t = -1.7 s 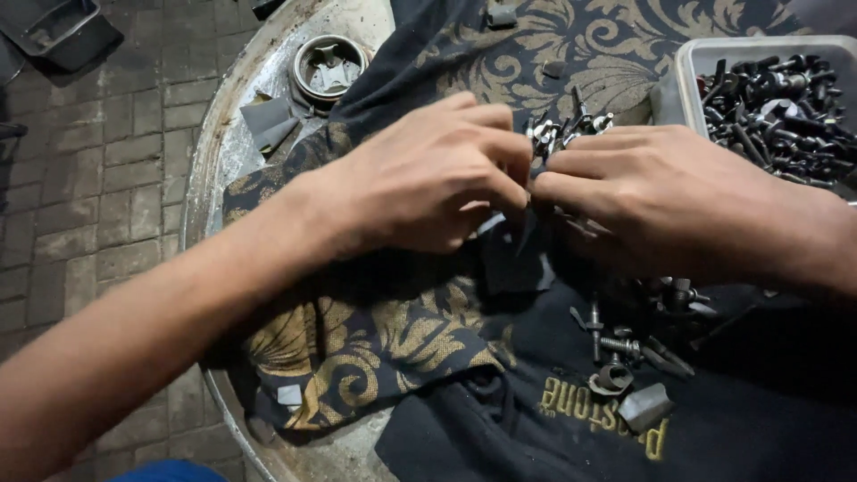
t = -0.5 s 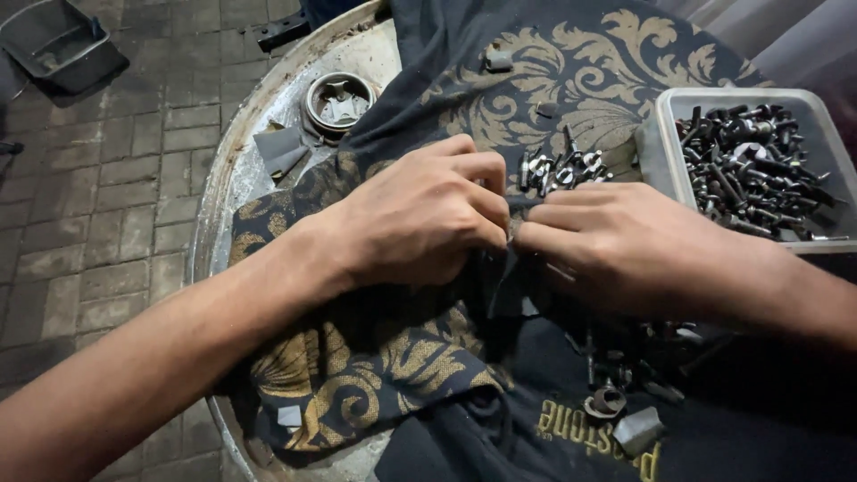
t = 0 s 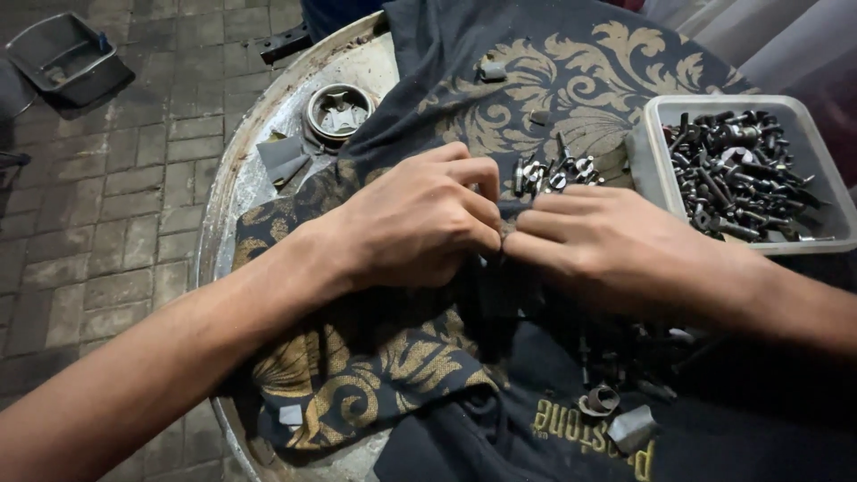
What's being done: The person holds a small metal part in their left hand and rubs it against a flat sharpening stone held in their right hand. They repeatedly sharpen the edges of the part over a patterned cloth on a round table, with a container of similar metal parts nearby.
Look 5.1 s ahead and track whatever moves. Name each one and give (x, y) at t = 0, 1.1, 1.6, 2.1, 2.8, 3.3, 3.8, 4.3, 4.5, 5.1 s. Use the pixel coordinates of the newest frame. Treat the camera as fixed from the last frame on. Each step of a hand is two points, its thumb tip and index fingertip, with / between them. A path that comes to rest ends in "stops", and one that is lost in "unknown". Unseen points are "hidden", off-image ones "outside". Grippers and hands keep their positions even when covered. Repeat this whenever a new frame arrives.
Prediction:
right hand: (528, 257)/(529, 255) (530, 265)/(530, 257) (537, 269)/(523, 262) (536, 262)/(512, 251) (539, 266)/(515, 241) (539, 266)/(514, 250) (539, 268)/(518, 260) (535, 274)/(523, 265) (539, 263)/(523, 241) (534, 258)/(519, 251)

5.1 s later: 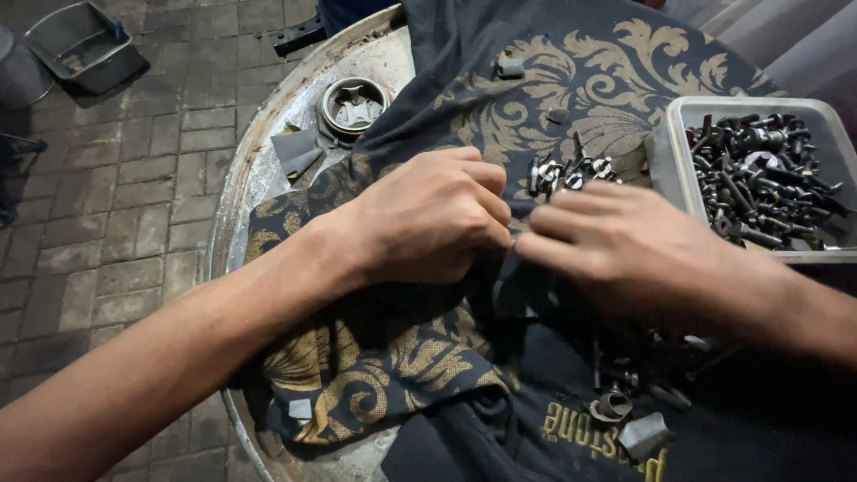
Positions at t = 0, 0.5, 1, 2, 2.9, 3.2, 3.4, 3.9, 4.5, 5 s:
right hand: (550, 258)/(535, 250) (556, 262)/(537, 241) (551, 264)/(529, 250) (547, 262)/(536, 251) (555, 268)/(531, 266) (552, 279)/(532, 274) (551, 260)/(528, 245) (553, 263)/(521, 245) (556, 264)/(527, 242) (560, 279)/(533, 272)

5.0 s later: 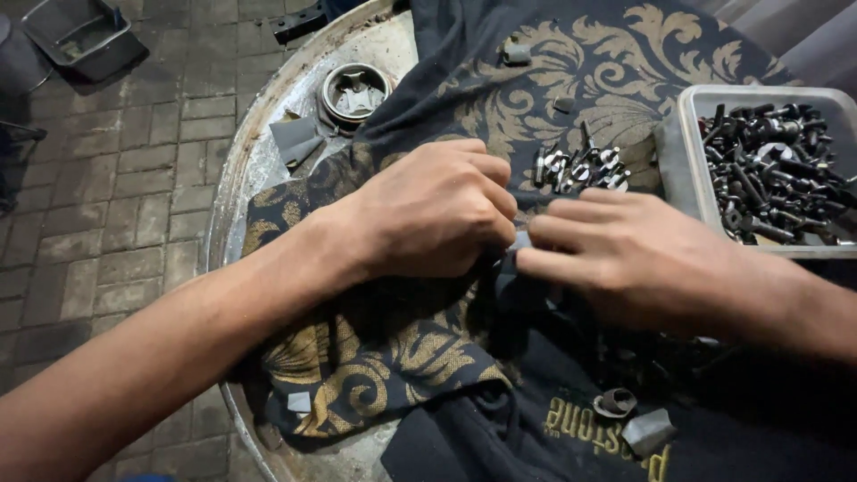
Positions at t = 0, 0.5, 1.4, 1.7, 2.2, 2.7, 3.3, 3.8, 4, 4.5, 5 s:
right hand: (564, 273)/(537, 265) (555, 255)/(540, 250) (558, 253)/(529, 240) (560, 254)/(536, 244) (563, 257)/(527, 245) (555, 274)/(531, 267) (556, 274)/(541, 269) (573, 260)/(534, 233) (561, 274)/(533, 267) (567, 249)/(528, 236) (562, 258)/(517, 235)

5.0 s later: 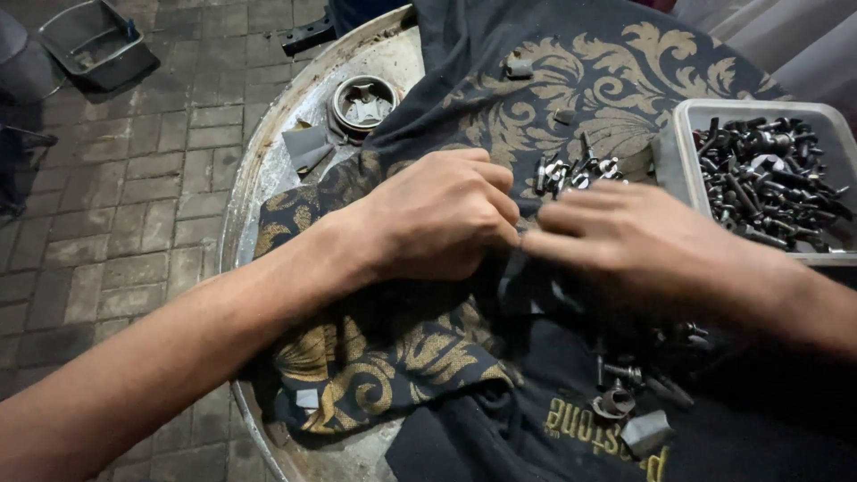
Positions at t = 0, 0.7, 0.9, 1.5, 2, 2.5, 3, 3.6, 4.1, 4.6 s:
right hand: (560, 261)/(518, 238) (564, 258)/(534, 246) (564, 273)/(536, 262) (558, 278)/(543, 266) (556, 263)/(539, 248) (555, 257)/(558, 249) (549, 263)/(555, 255) (552, 277)/(531, 246) (560, 262)/(551, 249) (558, 269)/(552, 242)

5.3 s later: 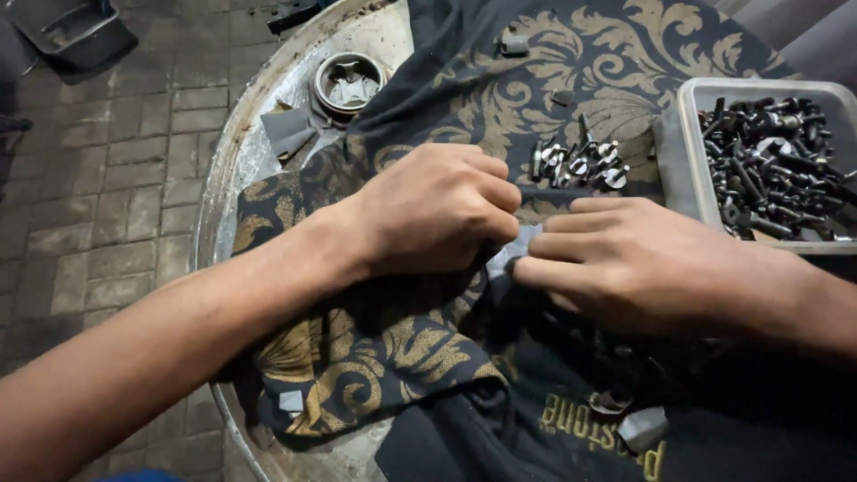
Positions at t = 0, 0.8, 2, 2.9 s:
right hand: (534, 287)/(551, 283) (541, 265)/(533, 257) (539, 269)/(537, 261) (542, 261)/(552, 259)

